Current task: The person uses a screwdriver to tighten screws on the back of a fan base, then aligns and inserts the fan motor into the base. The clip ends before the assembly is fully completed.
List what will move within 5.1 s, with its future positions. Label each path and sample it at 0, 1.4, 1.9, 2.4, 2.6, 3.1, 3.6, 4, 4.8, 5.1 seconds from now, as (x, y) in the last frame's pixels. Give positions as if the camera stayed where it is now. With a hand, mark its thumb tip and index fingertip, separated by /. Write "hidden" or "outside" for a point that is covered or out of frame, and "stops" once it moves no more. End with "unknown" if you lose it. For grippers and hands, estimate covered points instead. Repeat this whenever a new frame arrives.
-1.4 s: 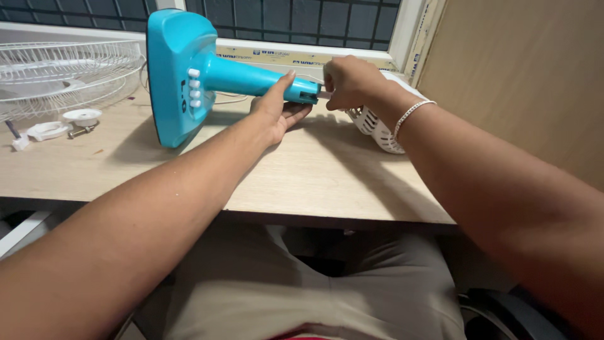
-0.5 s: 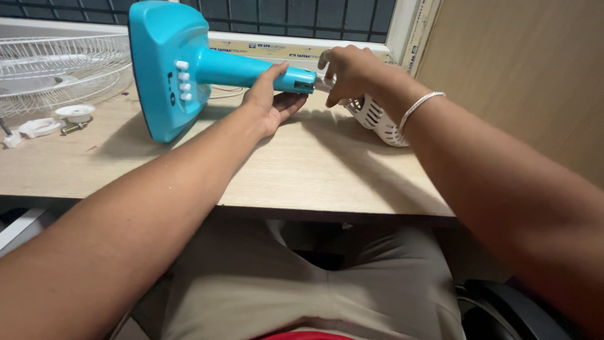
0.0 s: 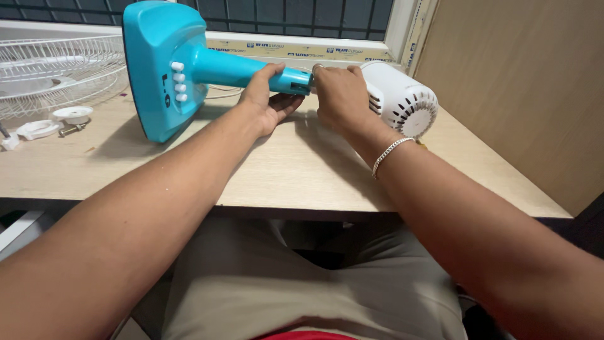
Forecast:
turquoise fan base with stem: (195, 68) (188, 64) (174, 59) (152, 67) (156, 67) (163, 66) (190, 66) (196, 69) stops
left hand: (282, 63)/(283, 78) (271, 56)/(270, 69) (263, 37)/(258, 66) (239, 36)/(234, 73) (234, 37)/(242, 80) (232, 40)/(238, 73) (265, 59)/(220, 95) (275, 62)/(243, 92) (280, 56)/(292, 78) (282, 58)/(290, 75)
right hand: (325, 94)/(319, 83) (327, 90)/(321, 59) (326, 91)/(319, 60) (327, 92)/(320, 60) (325, 93)/(319, 60) (324, 95)/(318, 63) (320, 96)/(319, 68) (318, 91)/(322, 87) (314, 102)/(320, 79) (325, 110)/(318, 58)

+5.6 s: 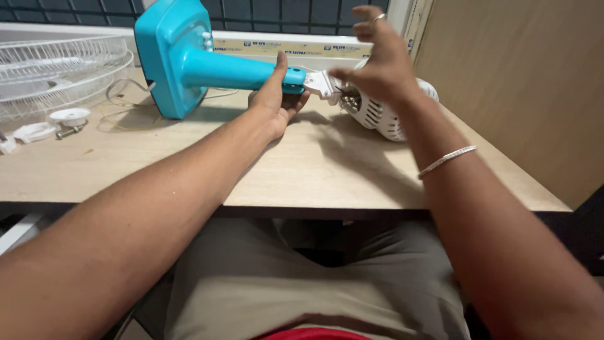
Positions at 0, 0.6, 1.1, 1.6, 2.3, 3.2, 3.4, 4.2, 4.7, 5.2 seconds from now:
turquoise fan base with stem: (193, 68) (200, 64) (199, 59) (200, 62) (187, 66) (199, 53) (196, 59) (200, 68) stops
left hand: (283, 54)/(292, 75) (297, 62)/(297, 82) (297, 61)/(297, 81) (287, 57)/(300, 76) (276, 47)/(278, 68) (287, 39)/(290, 67) (292, 41)/(292, 66) (302, 60)/(294, 76) (302, 62)/(301, 77) (284, 53)/(297, 76)
right hand: (336, 70)/(363, 10) (380, 53)/(396, 85) (362, 54)/(388, 56) (330, 102)/(324, 76) (337, 95)/(331, 68) (337, 92)/(329, 67) (337, 90)/(331, 64) (330, 101)/(324, 78) (327, 105)/(326, 69) (325, 104)/(326, 54)

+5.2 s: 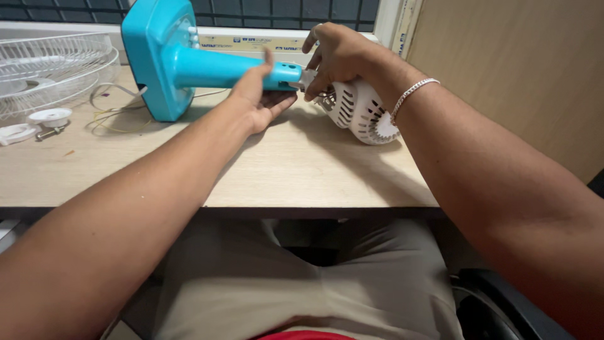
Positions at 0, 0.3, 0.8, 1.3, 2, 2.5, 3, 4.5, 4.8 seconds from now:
turquoise fan base with stem: (184, 67) (182, 67) (177, 67) (166, 85) (174, 83) (178, 87) (170, 86) (175, 94) (167, 95)
white fan motor housing: (359, 104) (358, 105) (356, 106) (357, 133) stops
left hand: (267, 48)/(282, 71) (251, 48)/(268, 72) (256, 54)/(270, 76) (250, 74)/(274, 99) (260, 80)/(275, 99) (257, 80)/(272, 100) (249, 81)/(263, 103) (259, 87)/(272, 101) (251, 83)/(261, 100)
right hand: (310, 99)/(310, 48) (310, 101)/(308, 44) (308, 101)/(302, 37) (311, 124)/(303, 57) (310, 120)/(319, 61) (314, 120)/(317, 64) stops

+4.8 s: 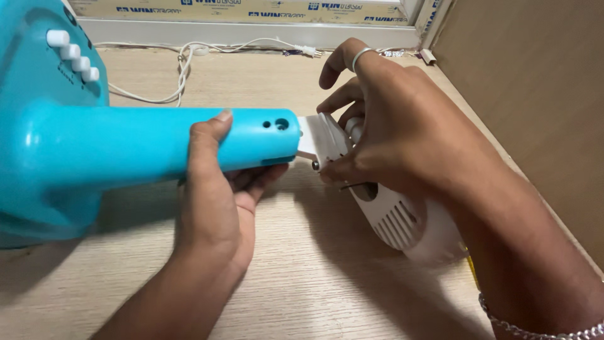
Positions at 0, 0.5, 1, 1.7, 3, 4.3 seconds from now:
turquoise fan base with stem: (66, 146) (28, 116) outside (91, 54) (69, 33) (64, 52)
white fan motor housing: (394, 195) (384, 180) (377, 162) (380, 161) (395, 169) (398, 161)
left hand: (218, 115)/(237, 121) (163, 85)/(195, 102) outside outside (205, 52)/(228, 47) (234, 90)/(226, 70)
right hand: (324, 179)/(331, 81) (310, 161)/(307, 70) (315, 165)/(300, 122) (309, 167)/(298, 129) (331, 155)/(327, 126) (329, 142)/(330, 94)

